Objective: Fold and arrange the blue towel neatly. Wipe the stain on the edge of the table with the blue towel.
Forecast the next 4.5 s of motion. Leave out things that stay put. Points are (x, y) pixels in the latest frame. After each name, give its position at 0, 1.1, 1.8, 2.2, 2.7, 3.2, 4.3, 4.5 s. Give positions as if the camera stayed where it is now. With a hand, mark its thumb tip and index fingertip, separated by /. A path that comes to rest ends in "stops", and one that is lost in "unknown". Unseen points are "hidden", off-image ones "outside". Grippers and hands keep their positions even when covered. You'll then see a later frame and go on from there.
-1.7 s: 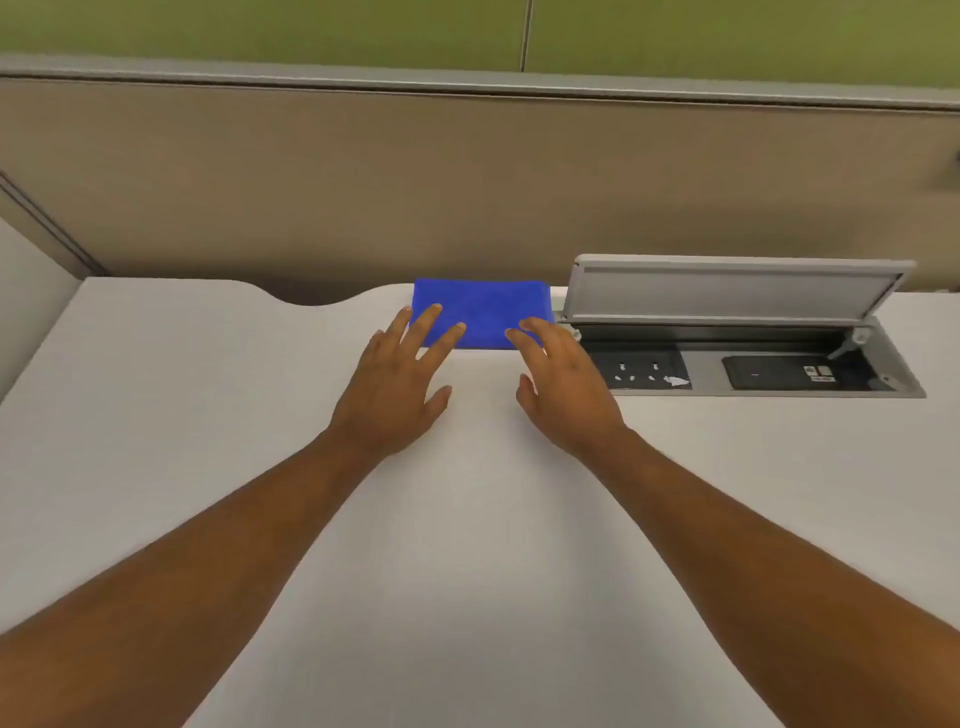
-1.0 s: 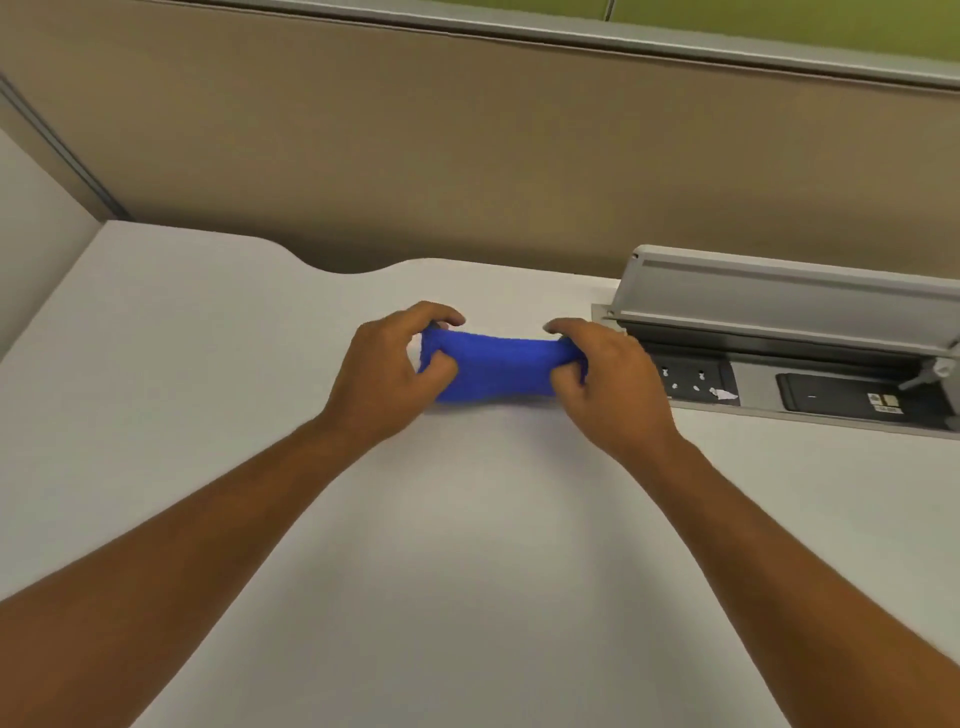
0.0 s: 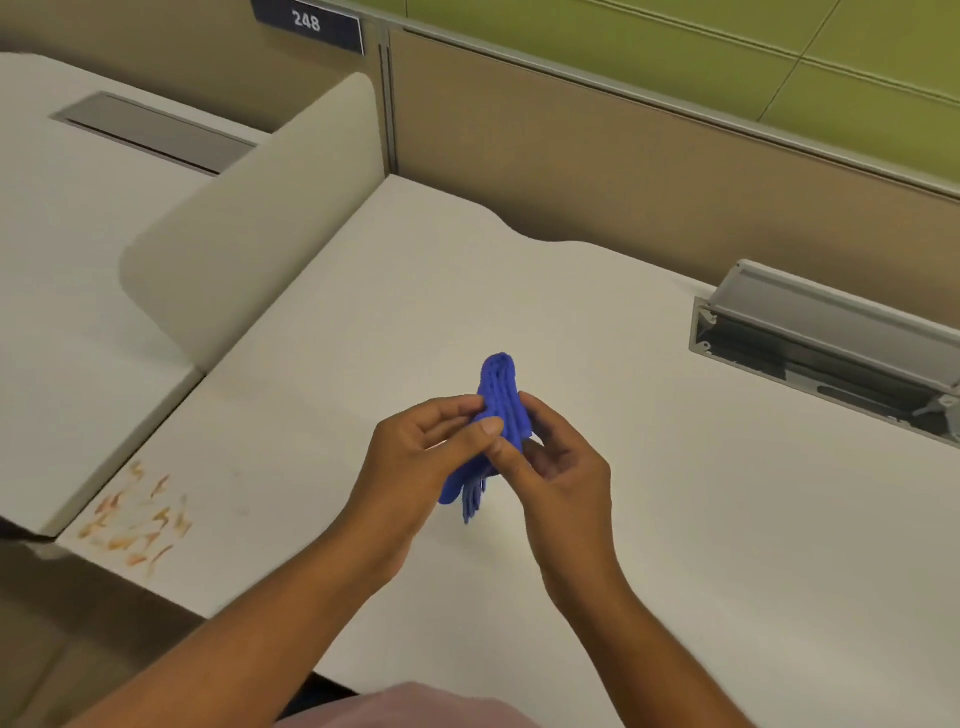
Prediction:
blue towel: (492, 428) (344, 353) (297, 408) (279, 480) (256, 467) (260, 490) (174, 479) (146, 534)
left hand: (494, 421)/(486, 399) (278, 291)/(297, 268) (220, 482)/(247, 462) (183, 570)/(203, 544) (218, 600)/(172, 631) (252, 616)/(187, 643) (390, 616)/(384, 583) (387, 618)/(382, 587)
right hand: (493, 435)/(511, 389) (429, 331)/(424, 333) (379, 458)/(374, 447) (339, 547)/(344, 555) (194, 514)/(200, 439) (248, 524)/(207, 503) (129, 517)/(91, 490) (106, 578)/(60, 555)

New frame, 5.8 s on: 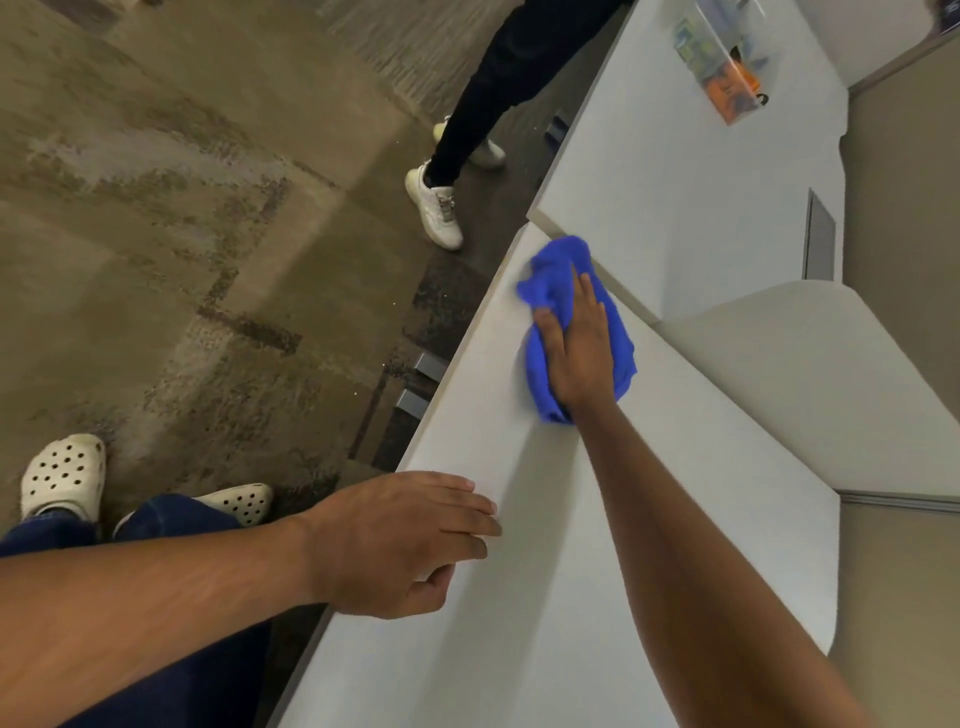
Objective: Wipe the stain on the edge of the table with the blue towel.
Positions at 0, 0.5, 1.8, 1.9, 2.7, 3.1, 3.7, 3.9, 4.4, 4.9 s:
blue towel: (574, 327) (511, 374) (543, 271) (541, 274) (525, 268) (486, 354) (559, 267) (579, 284) (483, 301) (523, 271)
left hand: (455, 575)/(488, 559) (450, 581)/(479, 562) (464, 489)/(417, 384) (457, 483)/(417, 387) (448, 474)/(402, 393) (448, 480)/(417, 396) (451, 475)/(414, 395) (454, 472)/(409, 393) (448, 476)/(422, 396) (451, 481)/(422, 399)
right hand: (543, 302)/(570, 270) (464, 359)/(475, 302) (537, 223)/(530, 261) (526, 229)/(521, 247) (483, 241)/(514, 265) (433, 338)/(460, 359) (554, 220)/(553, 272) (581, 237)/(565, 285) (448, 254)/(469, 299) (486, 233)/(506, 264)

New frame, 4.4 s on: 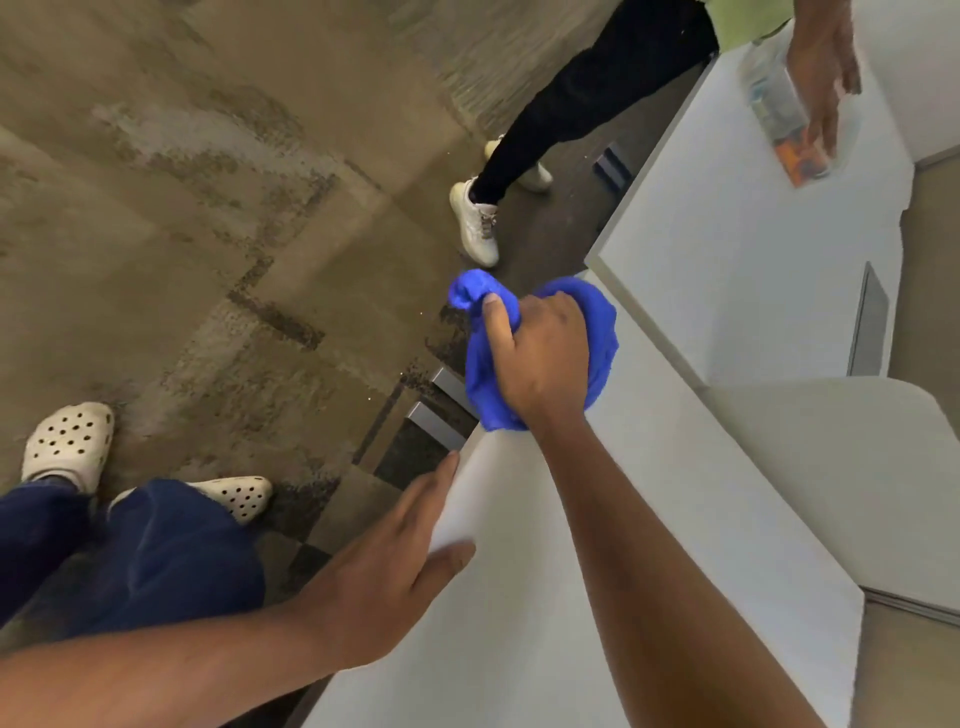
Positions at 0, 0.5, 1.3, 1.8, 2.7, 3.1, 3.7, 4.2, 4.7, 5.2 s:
blue towel: (533, 350) (577, 322) (568, 336) (573, 444) (558, 413) (578, 340) (575, 416) (605, 338) (541, 481) (549, 495)
left hand: (473, 540)/(456, 444) (475, 544)/(456, 447) (471, 538)/(450, 445) (453, 563)/(477, 514) (432, 696)/(482, 629) (453, 706)/(506, 631) (448, 701)/(501, 631) (436, 709)/(487, 661) (427, 711)/(461, 694) (442, 467)/(502, 422)
right hand: (503, 295)/(518, 345) (545, 278)/(558, 310) (546, 322)/(560, 282) (538, 414)/(602, 386) (520, 390)/(561, 351) (542, 312)/(583, 286) (533, 398)/(581, 356) (566, 306)/(608, 283) (486, 465)/(537, 408) (514, 600)/(514, 573)

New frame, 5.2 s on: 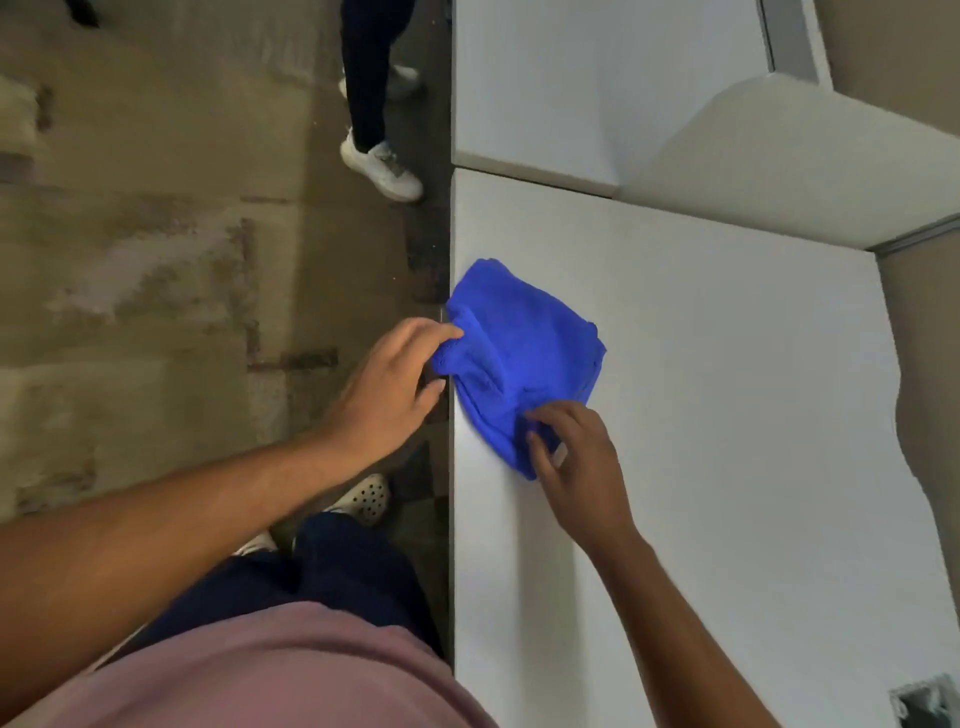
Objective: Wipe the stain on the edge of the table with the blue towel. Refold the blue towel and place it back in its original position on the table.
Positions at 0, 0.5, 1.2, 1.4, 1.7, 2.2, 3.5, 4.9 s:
blue towel: (518, 357) (519, 366) (524, 367) (549, 331) (590, 281) (535, 325) (544, 316) (774, 582)
left hand: (436, 387)/(452, 333) (416, 339)/(439, 341) (469, 315)/(477, 336) (511, 272)/(511, 287) (621, 153)/(611, 182) (586, 248)/(596, 245) (553, 264)/(565, 259) (780, 514)/(807, 536)
right hand: (537, 435)/(527, 420) (551, 452)/(553, 440) (464, 466)/(511, 448) (542, 431)/(549, 420) (676, 345)/(655, 352) (619, 360)/(629, 365) (593, 355)/(588, 366) (776, 656)/(787, 633)

